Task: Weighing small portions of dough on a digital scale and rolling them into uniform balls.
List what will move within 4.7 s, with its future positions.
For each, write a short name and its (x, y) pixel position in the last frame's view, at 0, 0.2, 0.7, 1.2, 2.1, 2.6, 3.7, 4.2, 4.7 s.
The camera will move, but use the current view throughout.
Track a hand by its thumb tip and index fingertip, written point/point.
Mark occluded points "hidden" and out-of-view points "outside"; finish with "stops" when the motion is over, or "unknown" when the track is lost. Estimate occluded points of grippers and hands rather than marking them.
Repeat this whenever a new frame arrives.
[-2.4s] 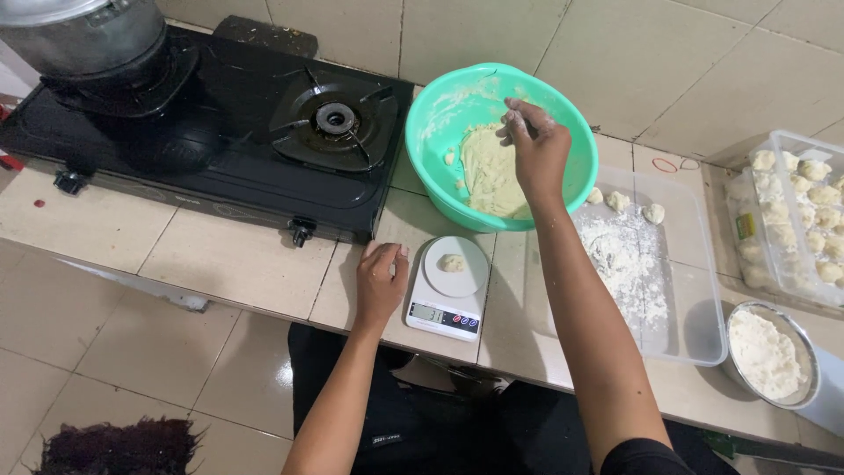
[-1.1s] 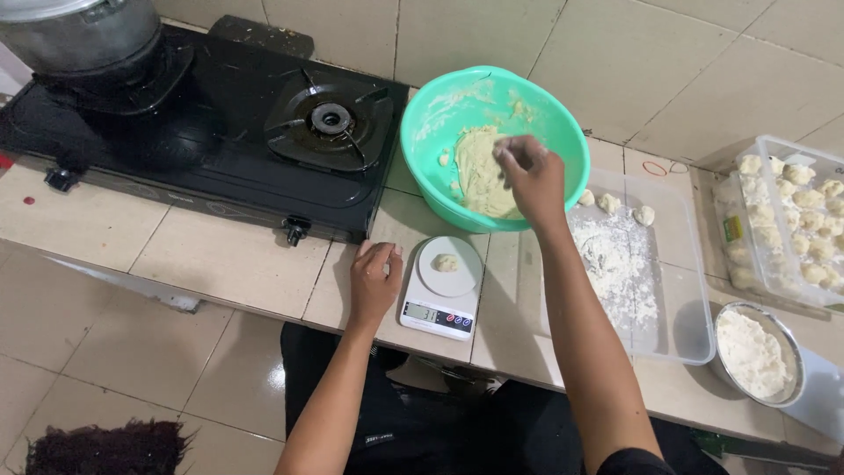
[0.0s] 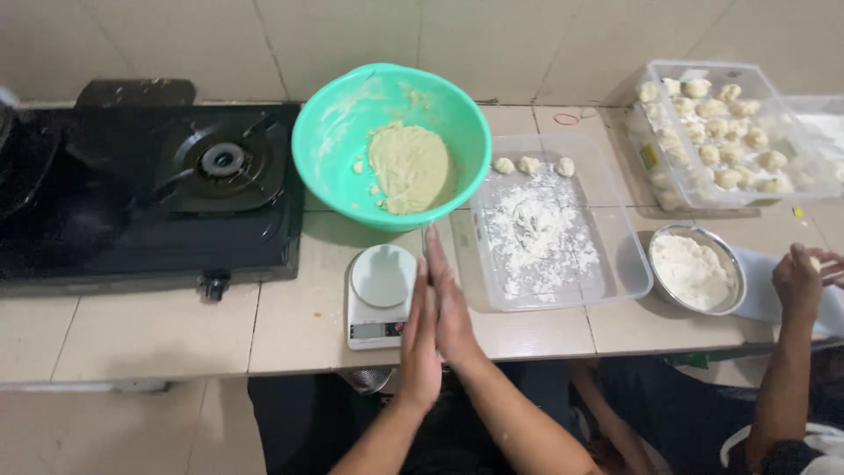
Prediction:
small dough ball: hidden hidden (505, 286) (541, 244) (566, 181) hidden hidden (577, 191) (577, 191)
left hand: (406, 301)/(421, 268) (365, 270)/(383, 229) (481, 257)/(520, 254) (559, 263)/(554, 254) (370, 159)/(360, 167) (367, 159)/(360, 166) (376, 144)/(370, 128) (563, 193)/(553, 184) (521, 138)/(517, 129)
right hand: (448, 272)/(430, 231) (406, 375)/(389, 315) (523, 264)/(508, 254) (557, 218)/(536, 205) (576, 173)/(575, 170) (574, 178)/(573, 168) (562, 184)/(571, 166) (558, 206)/(544, 201) (539, 203)/(533, 205)

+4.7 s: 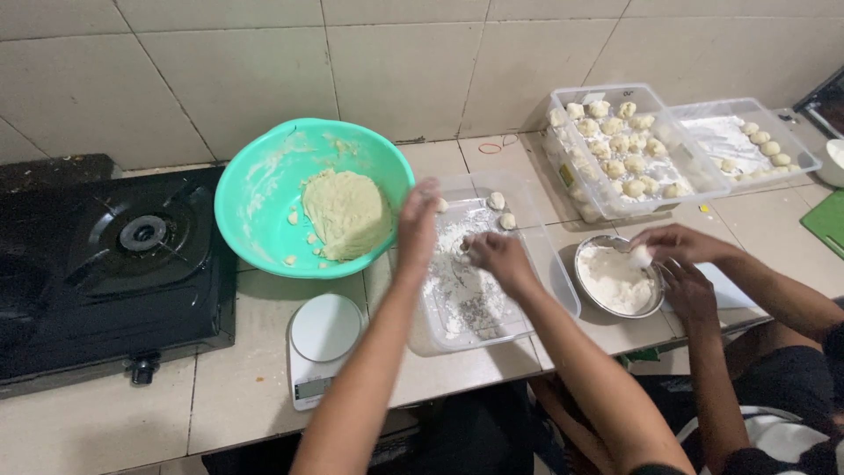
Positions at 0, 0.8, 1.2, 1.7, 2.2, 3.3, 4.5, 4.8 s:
small dough ball: hidden hidden hidden hidden hidden (358, 200) (361, 201) (375, 159)
left hand: (437, 187)/(435, 177) (292, 218)/(291, 222) (281, 220)/(281, 213) (275, 224)/(280, 226) (278, 222)/(287, 232) (362, 214)/(347, 187) (364, 215)/(360, 198) (365, 220)/(355, 211)
right hand: (469, 240)/(466, 242) (334, 210)/(334, 205) (301, 233)/(301, 227) (344, 262)/(346, 254) (347, 262)/(353, 247) (349, 192)/(351, 185) (362, 195)/(362, 194) (371, 157)/(364, 152)

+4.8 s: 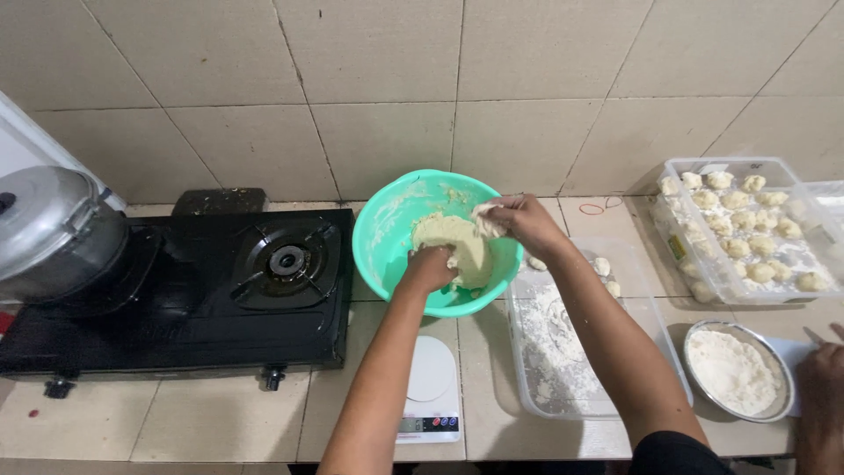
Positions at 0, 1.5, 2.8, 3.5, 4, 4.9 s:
small dough ball: (487, 219) hidden (419, 369) (418, 378) (422, 369) (417, 381)
left hand: (464, 268)/(454, 257) (361, 283)/(378, 273) (382, 367)/(388, 356) (421, 394)/(408, 356) (423, 377)/(427, 366) (376, 370)/(376, 345)
right hand: (483, 216)/(476, 210) (447, 294)/(448, 322) (448, 361)/(452, 350) (429, 378)/(411, 362) (425, 366)/(428, 354) (465, 370)/(453, 357)

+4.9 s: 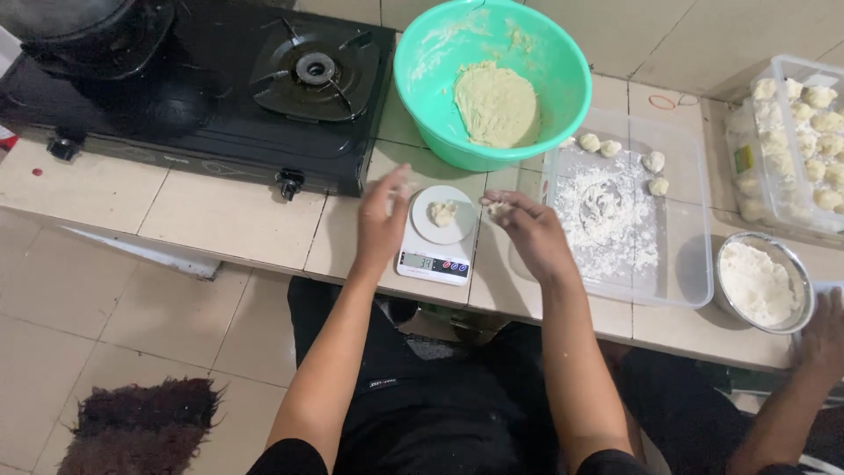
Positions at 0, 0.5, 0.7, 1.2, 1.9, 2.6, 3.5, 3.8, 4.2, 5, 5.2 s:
left hand: (404, 187)/(408, 164) (389, 195)/(393, 190) (403, 207)/(405, 195) (441, 228)/(438, 198) (444, 225)/(442, 195) (449, 220)/(455, 207) (383, 191)/(387, 185) (355, 198)/(363, 201) (426, 230)/(424, 204) (455, 219)/(451, 216) (445, 210)/(443, 181)
right hand: (500, 206)/(488, 194) (495, 215)/(492, 213) (485, 228)/(480, 220) (448, 205)/(446, 192) (470, 222)/(466, 213) (459, 211)/(462, 203) (516, 243)/(521, 237) (537, 237)/(524, 254) (475, 222)/(480, 208) (482, 205)/(480, 197) (523, 222)/(511, 207)

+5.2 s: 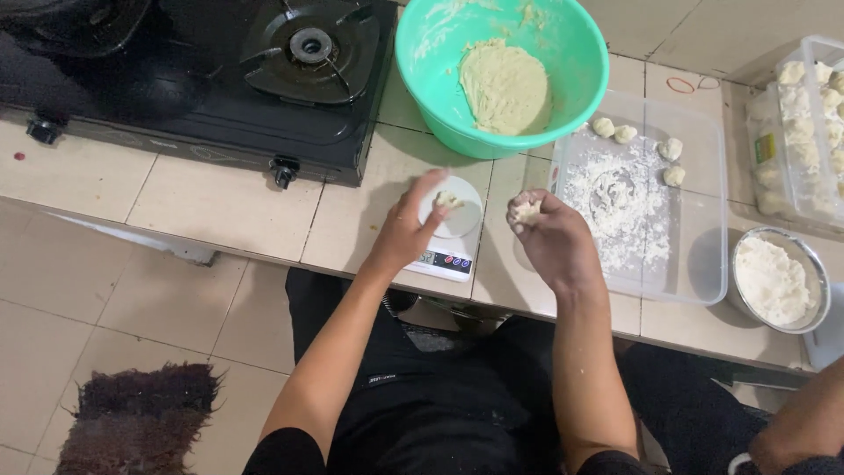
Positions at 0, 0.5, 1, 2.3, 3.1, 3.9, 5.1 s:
left hand: (449, 203)/(447, 171) (355, 181)/(362, 172) (385, 194)/(387, 189) (439, 196)/(441, 191) (345, 158)/(353, 164) (495, 100)/(515, 76) (394, 172)/(404, 174)
right hand: (532, 218)/(520, 201) (585, 224)/(566, 235) (545, 215)/(540, 246) (544, 193)/(531, 194) (610, 215)/(601, 212) (508, 173)/(508, 116) (450, 199)/(447, 171)

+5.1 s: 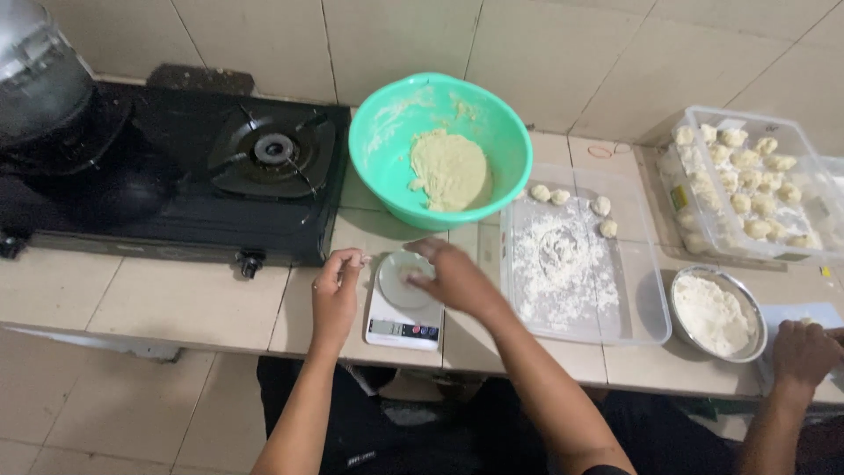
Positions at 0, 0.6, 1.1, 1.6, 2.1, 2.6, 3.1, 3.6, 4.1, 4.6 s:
small dough ball: (407, 276) (543, 227) (574, 224) stops
small piece of dough: hidden hidden hidden hidden hidden hidden (459, 150) (500, 91) (467, 176) (436, 257)
left hand: (355, 257)/(365, 257) (347, 266)/(353, 264) (350, 270)/(355, 267) (415, 182)/(404, 199) (413, 177)/(404, 200) (414, 181)/(405, 201) (457, 175)/(454, 172) (459, 151)/(452, 116) (376, 118)/(399, 141) (395, 245)/(448, 236)
right hand: (409, 275)/(404, 250) (547, 210)/(536, 213) (582, 183)/(581, 180) (400, 183)/(396, 172) (429, 203)/(428, 203) (458, 213)/(456, 201) (458, 152)/(457, 144) (495, 91)/(485, 80) (450, 175)/(440, 135) (444, 251)/(432, 240)

